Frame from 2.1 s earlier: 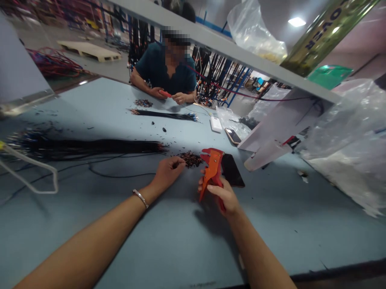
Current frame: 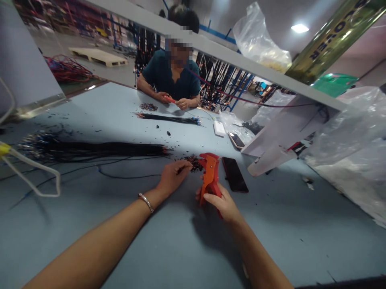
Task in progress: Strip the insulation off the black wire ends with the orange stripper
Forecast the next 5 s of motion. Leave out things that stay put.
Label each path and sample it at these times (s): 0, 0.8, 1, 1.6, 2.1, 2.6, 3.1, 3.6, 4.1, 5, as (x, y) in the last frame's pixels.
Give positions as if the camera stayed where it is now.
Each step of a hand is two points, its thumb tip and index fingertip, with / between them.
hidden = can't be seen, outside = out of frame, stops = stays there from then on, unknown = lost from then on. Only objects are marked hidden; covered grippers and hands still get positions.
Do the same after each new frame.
right hand: (204, 194)/(202, 181) (205, 192)/(203, 180) (205, 192)/(203, 179) (205, 193)/(203, 180) (206, 198)/(200, 184) (209, 199)/(200, 184) (209, 202)/(200, 189) (207, 200)/(200, 189) (205, 199)/(202, 192) (201, 196)/(201, 192)

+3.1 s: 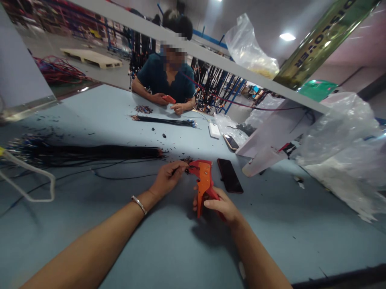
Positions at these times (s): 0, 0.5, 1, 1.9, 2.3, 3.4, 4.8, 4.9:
right hand: (205, 204)/(196, 191) (203, 202)/(196, 191) (201, 201)/(198, 194) (197, 198)/(197, 194) (197, 197)/(198, 195) (195, 194)/(198, 200) (204, 193)/(199, 185) (204, 193)/(199, 186)

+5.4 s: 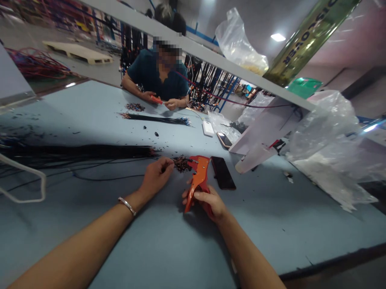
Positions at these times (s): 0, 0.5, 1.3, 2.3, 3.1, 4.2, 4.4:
orange wire stripper: (200, 178) (201, 178) (187, 184) (187, 176) (186, 174) (193, 170) (205, 166)
thin black wire: (119, 178) (120, 178) (131, 182) stops
left hand: (172, 165)/(173, 168) (175, 167)/(174, 171) (189, 181)/(188, 178) (186, 176)/(188, 174) (186, 174)/(188, 173) (184, 172)/(183, 176) (183, 171)/(182, 175)
right hand: (194, 194)/(189, 184) (196, 194)/(191, 183) (197, 192)/(195, 176) (194, 188)/(193, 174) (193, 185)/(193, 178) (195, 180)/(195, 176) (198, 180)/(198, 177)

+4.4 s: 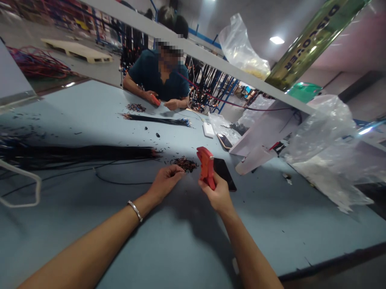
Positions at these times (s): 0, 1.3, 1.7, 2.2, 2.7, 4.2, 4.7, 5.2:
orange wire stripper: (207, 168) (200, 183) (200, 183) (199, 184) (201, 185) (202, 185) (199, 185) (197, 185)
thin black wire: (134, 184) (128, 184) (128, 183) (130, 180) (131, 177) stops
right hand: (200, 182)/(200, 178) (199, 197)/(192, 193) (199, 197)/(191, 194) (197, 199)/(191, 194) (198, 201)/(193, 197) (196, 202)/(195, 200) (192, 199)/(192, 201) (188, 199)/(191, 202)

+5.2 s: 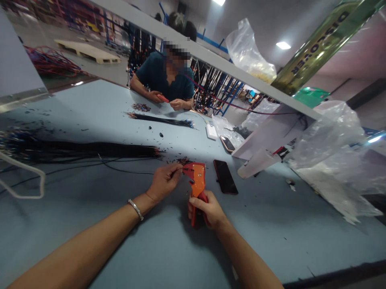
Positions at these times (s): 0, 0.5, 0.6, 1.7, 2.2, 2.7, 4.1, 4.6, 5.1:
orange wire stripper: (198, 185) (199, 185) (203, 183) (209, 176) (191, 183) (191, 179) (191, 176) (212, 173) (211, 176)
thin black wire: (136, 173) (137, 173) (135, 171) (140, 175) (145, 176) (146, 177) (144, 176) (132, 175) (125, 175)
left hand: (181, 170)/(184, 174) (181, 170)/(183, 175) (180, 169)/(180, 174) (186, 173)/(186, 178) (192, 178)/(193, 177) (187, 183)/(190, 184) (191, 174)/(191, 180) (176, 165)/(177, 168) (169, 161)/(171, 164)
right hand: (189, 199)/(192, 203) (191, 196)/(194, 200) (195, 194)/(197, 198) (199, 192)/(199, 187) (199, 194)/(198, 179) (198, 191)/(198, 179) (195, 187)/(197, 184) (204, 183)/(201, 178) (205, 188)/(202, 181)

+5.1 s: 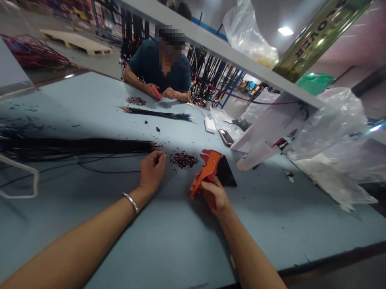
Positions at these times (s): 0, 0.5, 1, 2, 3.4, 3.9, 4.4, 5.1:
orange wire stripper: (209, 170) (208, 171) (208, 172) (207, 171) (199, 178) stops
thin black wire: (121, 172) (122, 173) (122, 173) (127, 165) (133, 167) stops
left hand: (165, 156)/(168, 159) (167, 157)/(170, 160) (168, 158)/(168, 160) (171, 158)/(176, 158) (176, 161)/(179, 163) (180, 163)/(182, 165) stops
right hand: (203, 182)/(199, 175) (201, 182)/(198, 176) (201, 182)/(198, 176) (200, 182)/(198, 176) (198, 196)/(189, 186) (195, 198)/(187, 188) (194, 197)/(188, 188) (191, 195)/(189, 192)

